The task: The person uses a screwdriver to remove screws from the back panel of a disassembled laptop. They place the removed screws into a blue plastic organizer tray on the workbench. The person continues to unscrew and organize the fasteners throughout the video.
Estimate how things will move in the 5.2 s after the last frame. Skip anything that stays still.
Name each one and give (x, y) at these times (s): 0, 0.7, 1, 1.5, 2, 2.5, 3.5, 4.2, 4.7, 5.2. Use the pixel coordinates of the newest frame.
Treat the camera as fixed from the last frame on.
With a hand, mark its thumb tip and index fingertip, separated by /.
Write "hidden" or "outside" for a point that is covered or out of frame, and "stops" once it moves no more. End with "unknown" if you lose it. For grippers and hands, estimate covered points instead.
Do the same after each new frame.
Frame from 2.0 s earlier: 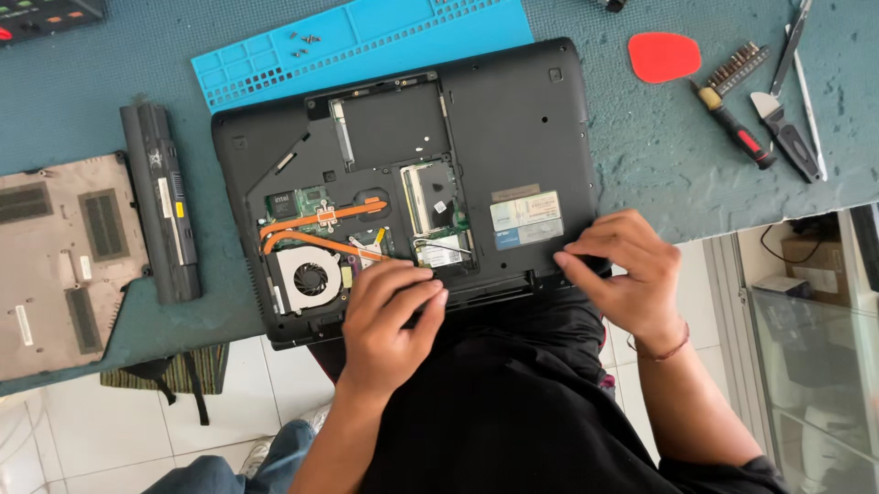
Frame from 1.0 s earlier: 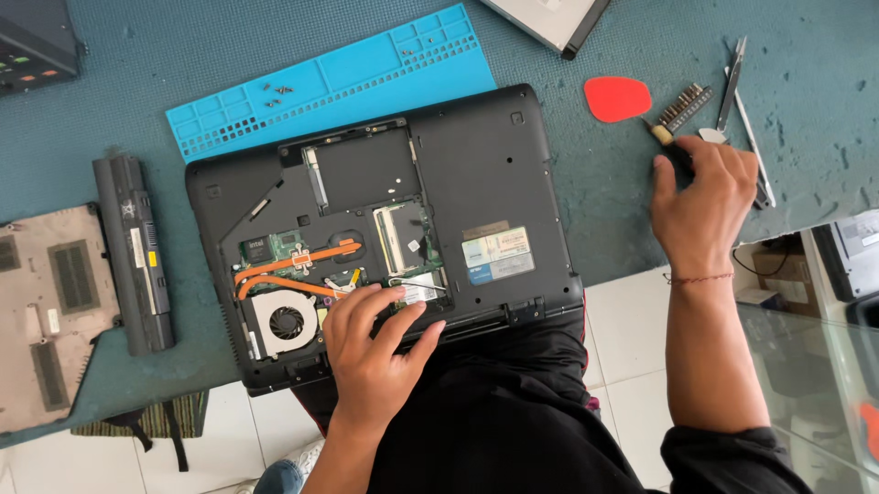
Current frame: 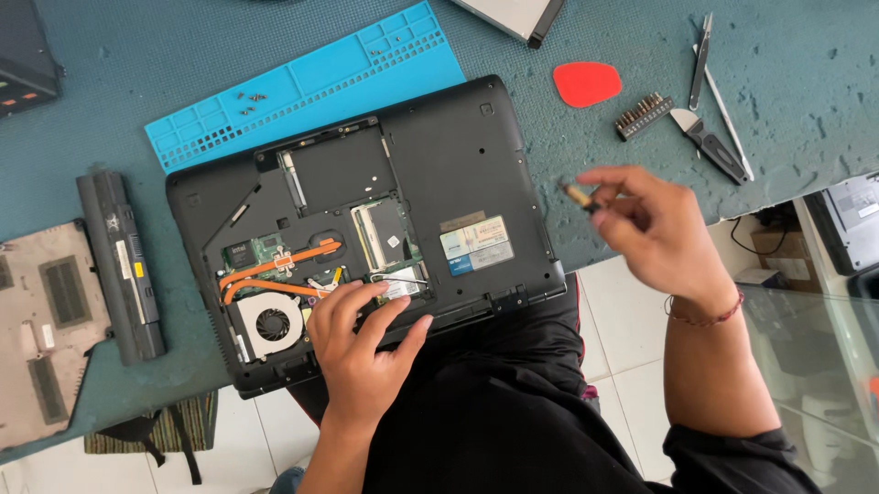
black and red screwdriver: (604, 210) (640, 233) (622, 222) (573, 213) (564, 206) (537, 221) (476, 276) (461, 298) (461, 298) (455, 305)
left hand: (423, 311)/(404, 304) (462, 305)/(447, 272) (462, 308)/(450, 282) (459, 304)/(447, 277) (451, 296)/(445, 273) (451, 295)/(443, 272) (457, 298)/(440, 287) (450, 290)/(439, 289) stops
right hand: (600, 217)/(578, 183) (630, 221)/(660, 186) (633, 193)/(640, 164) (591, 182)/(591, 157) (566, 190)/(593, 146) (530, 222)/(576, 165) (462, 280)/(490, 235) (457, 303)/(434, 307) (457, 303)/(437, 307) (445, 302)/(437, 285)

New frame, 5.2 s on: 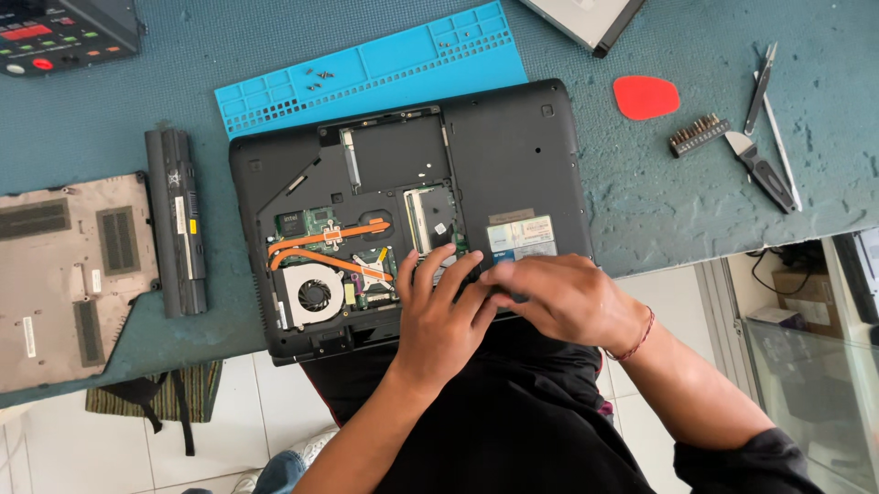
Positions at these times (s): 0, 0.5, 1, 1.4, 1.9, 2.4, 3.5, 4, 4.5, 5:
black and red screwdriver: (519, 294) (535, 276) (519, 289) (534, 272) (529, 271) hidden hidden hidden hidden hidden
left hand: (496, 287)/(486, 284) (495, 290)/(488, 282) (493, 296)/(485, 292) (492, 309)/(489, 312) (490, 298)/(496, 299) (480, 294)/(495, 301) (489, 287)/(484, 316) (490, 288)/(485, 313) (486, 287)/(482, 314) (484, 285)/(482, 322)
right hand: (499, 292)/(496, 274) (502, 286)/(519, 242) (496, 295)/(494, 274) (513, 283)/(501, 251) (505, 282)/(501, 249) (500, 278)/(499, 281) (523, 283)/(521, 293) (512, 286)/(535, 292) (503, 281)/(538, 295) (513, 296)/(517, 306)

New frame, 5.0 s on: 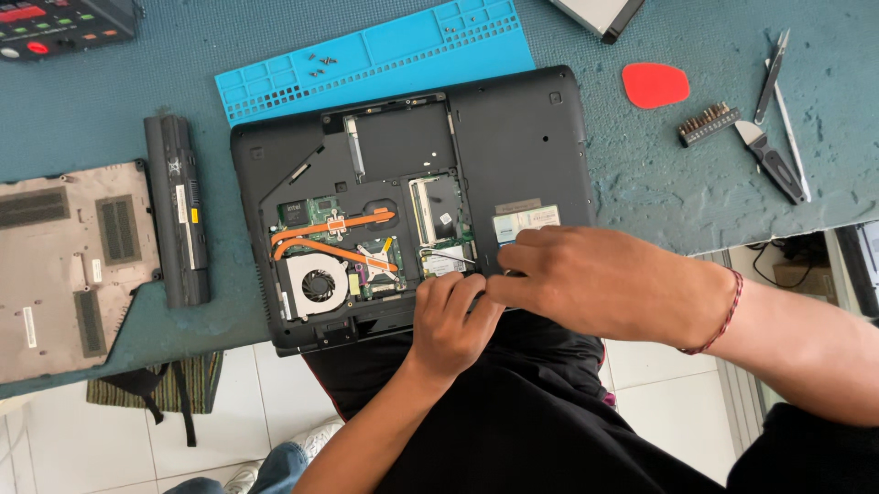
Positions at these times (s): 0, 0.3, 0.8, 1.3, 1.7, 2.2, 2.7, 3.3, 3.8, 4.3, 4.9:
right hand: (522, 286)/(525, 296) (493, 306)/(521, 284) (508, 290)/(527, 285) (523, 286)/(529, 286) (515, 290)/(526, 286) (507, 291)/(528, 285) (519, 296)/(515, 300) (529, 289)/(515, 291) stops

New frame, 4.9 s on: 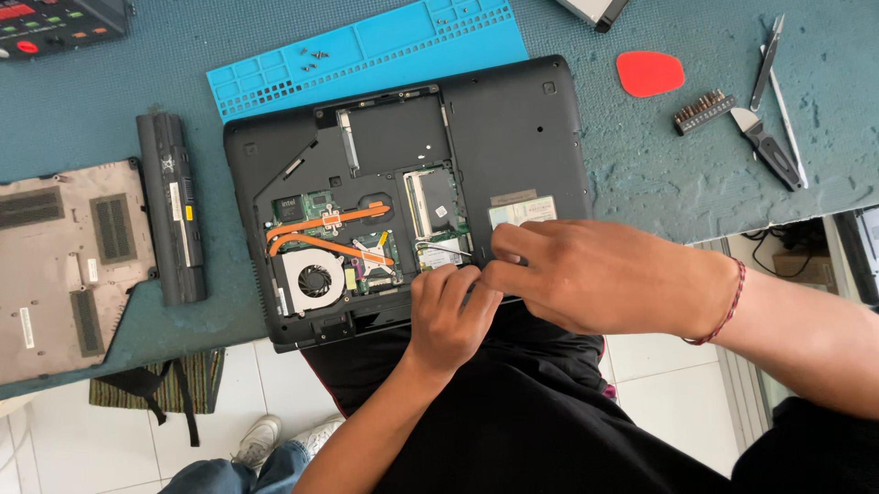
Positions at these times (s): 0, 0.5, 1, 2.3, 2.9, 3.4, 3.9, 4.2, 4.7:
right hand: (523, 278)/(509, 283) (524, 273)/(515, 270) (522, 269)/(515, 281) (507, 263)/(539, 272) (528, 266)/(501, 279) (540, 275)/(506, 282) (497, 288)/(506, 272) (514, 267)/(522, 268) (518, 257)/(509, 273)

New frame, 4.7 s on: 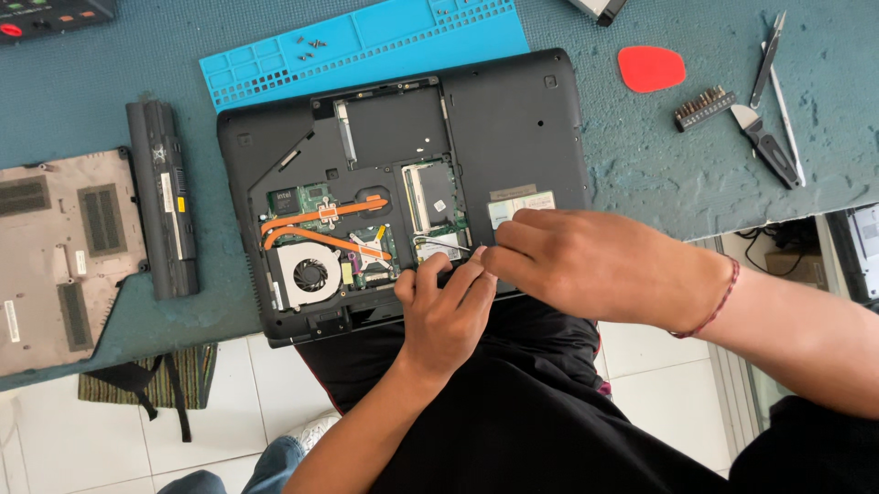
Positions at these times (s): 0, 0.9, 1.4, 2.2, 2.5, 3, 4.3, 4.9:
black and red screwdriver: hidden hidden hidden hidden hidden (605, 194) (574, 200) (571, 200)
left hand: (485, 254)/(481, 287) (479, 261)/(482, 287) (483, 262)/(481, 289) (486, 256)/(484, 282) (480, 262)/(484, 287) (501, 272)/(491, 279) (458, 194)/(462, 200) (363, 26)/(373, 27)
right hand: (518, 250)/(510, 266) (548, 252)/(501, 259) (509, 273)/(509, 262) (529, 268)/(505, 269) (502, 283)/(494, 274) (606, 182)/(629, 163) (591, 187)/(605, 171) (585, 190)/(601, 182)

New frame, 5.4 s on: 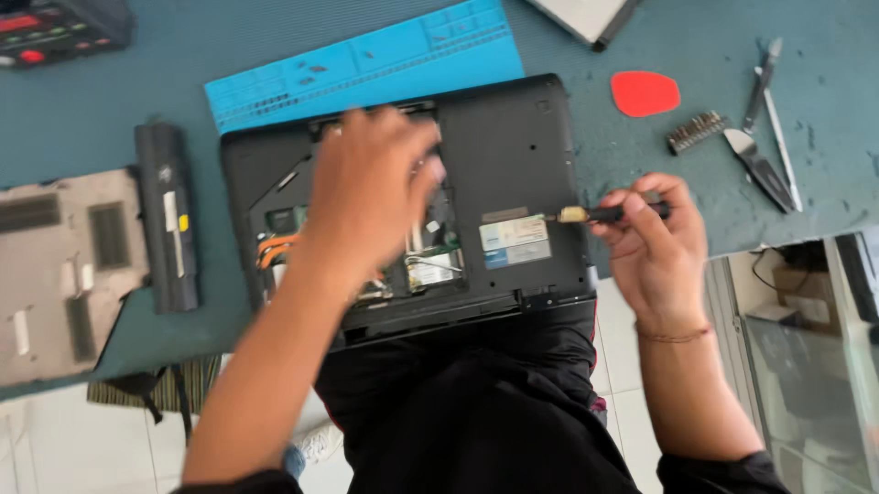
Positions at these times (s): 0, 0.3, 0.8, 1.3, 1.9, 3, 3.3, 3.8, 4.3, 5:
black and red screwdriver: (604, 214) (683, 267) (636, 272) hidden hidden hidden hidden hidden hidden hidden
left hand: (435, 165)/(434, 137) (556, 292)/(540, 295) (558, 313)/(554, 310) (547, 301)/(561, 288) (553, 307)/(569, 292) (542, 299)/(569, 287) (544, 300)/(568, 285) (555, 300)/(575, 285) stops
right hand: (630, 200)/(639, 191) (669, 262)/(702, 239) (623, 269)/(627, 262) (604, 291)/(647, 312) (593, 294)/(636, 301) (628, 281)/(616, 303) (607, 282)/(618, 297) (640, 290)/(603, 294) (626, 290)/(620, 297) (627, 281)/(620, 283)

